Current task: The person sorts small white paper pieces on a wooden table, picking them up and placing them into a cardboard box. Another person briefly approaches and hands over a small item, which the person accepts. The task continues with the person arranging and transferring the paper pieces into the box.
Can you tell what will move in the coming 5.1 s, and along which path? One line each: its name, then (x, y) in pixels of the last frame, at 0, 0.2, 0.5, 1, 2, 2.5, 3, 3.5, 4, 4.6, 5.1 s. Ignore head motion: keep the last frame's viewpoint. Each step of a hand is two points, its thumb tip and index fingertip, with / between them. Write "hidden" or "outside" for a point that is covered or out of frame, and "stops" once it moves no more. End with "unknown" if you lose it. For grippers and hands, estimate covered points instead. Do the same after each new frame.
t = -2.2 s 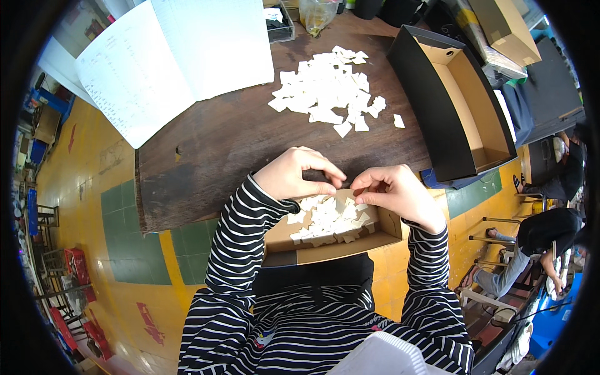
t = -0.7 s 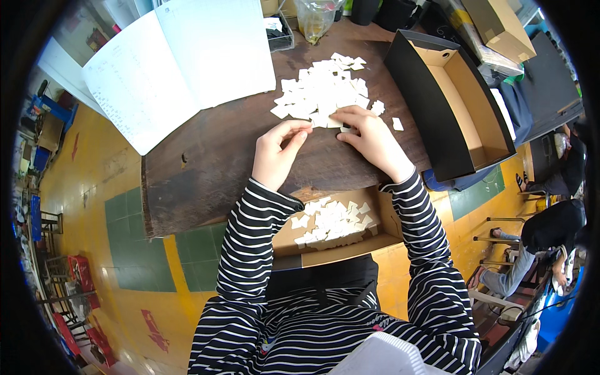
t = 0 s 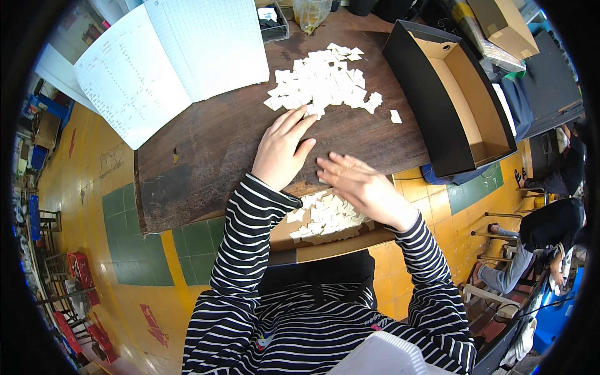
small white paper pieces: hidden hidden hidden hidden (336, 91) (349, 150) hidden hidden hidden hidden hidden
small white paper piece: hidden hidden (317, 120) (354, 115) (345, 115) (345, 115) hidden hidden hidden hidden hidden
left hand: (312, 140)/(314, 117) (311, 139)/(314, 124) (301, 130)/(306, 121) (297, 125)/(300, 116) stops
right hand: (336, 195)/(323, 174) (346, 213)/(329, 200) (324, 132)/(318, 109) (350, 117)/(346, 102) (337, 90)/(334, 83) (357, 144)/(346, 133) (344, 118)/(341, 97) (357, 99)/(352, 95) (347, 118)/(355, 94) (366, 101)/(362, 97) (342, 118)/(343, 95)

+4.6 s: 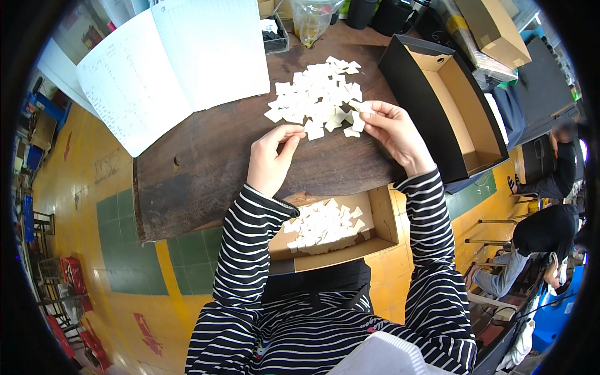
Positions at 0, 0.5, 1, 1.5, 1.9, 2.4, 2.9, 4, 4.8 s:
right hand: (363, 114)/(359, 110) (340, 130)/(341, 108) (342, 122)/(348, 120) (359, 177)/(349, 156) (353, 144)/(344, 126) (339, 202)/(324, 179) (366, 116)/(369, 99) (329, 118)/(318, 101) (339, 140)/(332, 120)

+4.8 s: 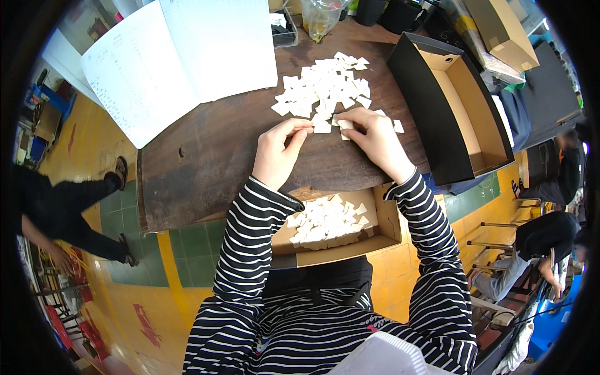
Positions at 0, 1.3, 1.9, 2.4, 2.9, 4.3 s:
left hand: (305, 132)/(309, 124) (306, 135)/(308, 121) (282, 120)/(288, 109) (314, 136)/(311, 115) (298, 125)/(301, 121) (311, 143)/(311, 123)
right hand: (346, 136)/(339, 116) (354, 211)/(338, 184) (327, 174)/(314, 151) (373, 151)/(363, 135) (332, 151)/(321, 133) (347, 146)/(346, 126)

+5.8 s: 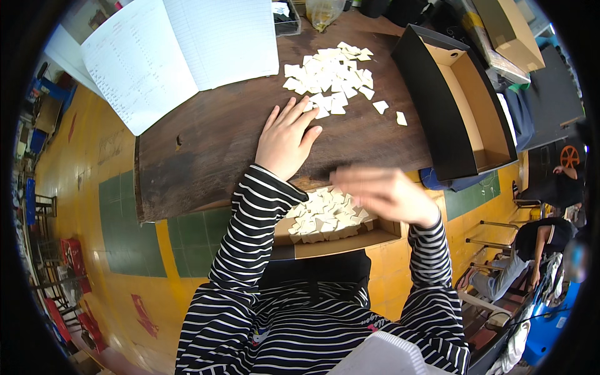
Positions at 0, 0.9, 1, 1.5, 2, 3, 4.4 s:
small white paper piece: hidden (341, 124) (341, 124) (341, 124) (344, 154) hidden hidden
left hand: (316, 128)/(314, 110) (320, 135)/(325, 121) (319, 132)/(323, 118) (319, 134)/(314, 132) (301, 118)/(295, 98) (331, 100)/(315, 71) (326, 142)/(323, 117)
right hand: (353, 201)/(337, 182) (359, 155)/(350, 125) (365, 158)/(359, 123) (360, 214)/(344, 193) (346, 165)/(332, 143) (356, 234)/(340, 215) (340, 191)/(327, 159)

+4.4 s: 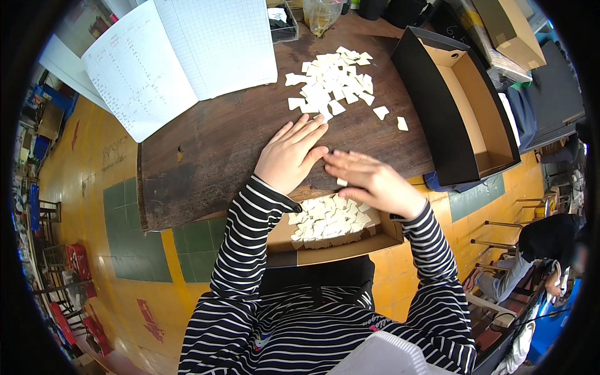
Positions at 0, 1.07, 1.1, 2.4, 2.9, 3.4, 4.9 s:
left hand: (326, 149)/(324, 124) (328, 163)/(331, 133) (329, 167)/(333, 137) (305, 139)/(311, 100) (301, 125)/(322, 105) (303, 133)/(311, 112) (323, 131)/(323, 102)
right hand: (341, 198)/(327, 167) (369, 192)/(356, 175) (369, 176)/(358, 159) (342, 147)/(332, 124) (348, 234)/(330, 215) (329, 142)/(321, 121) (368, 201)/(355, 187)

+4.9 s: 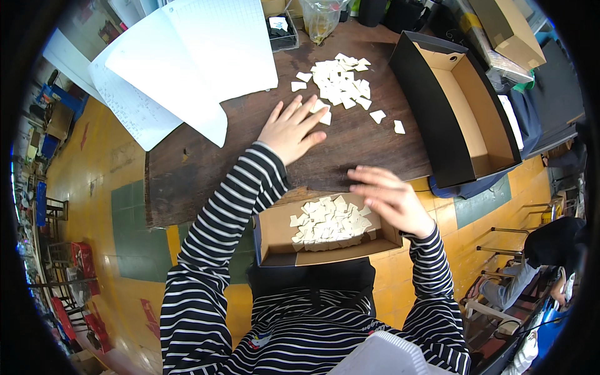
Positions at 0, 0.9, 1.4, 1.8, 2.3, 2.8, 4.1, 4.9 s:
left hand: (323, 136)/(323, 108) (299, 140)/(295, 114) (302, 116)/(297, 94) (317, 111)/(309, 91) (192, 319)/(225, 302) outside (296, 136)/(296, 119) (294, 137)/(281, 102)
right hand: (364, 203)/(351, 189) (371, 207)/(355, 192) (316, 203)/(297, 183) (360, 200)/(345, 186) (308, 179)/(298, 154) (353, 151)/(344, 122) (322, 196)/(308, 172) (317, 163)/(307, 138)

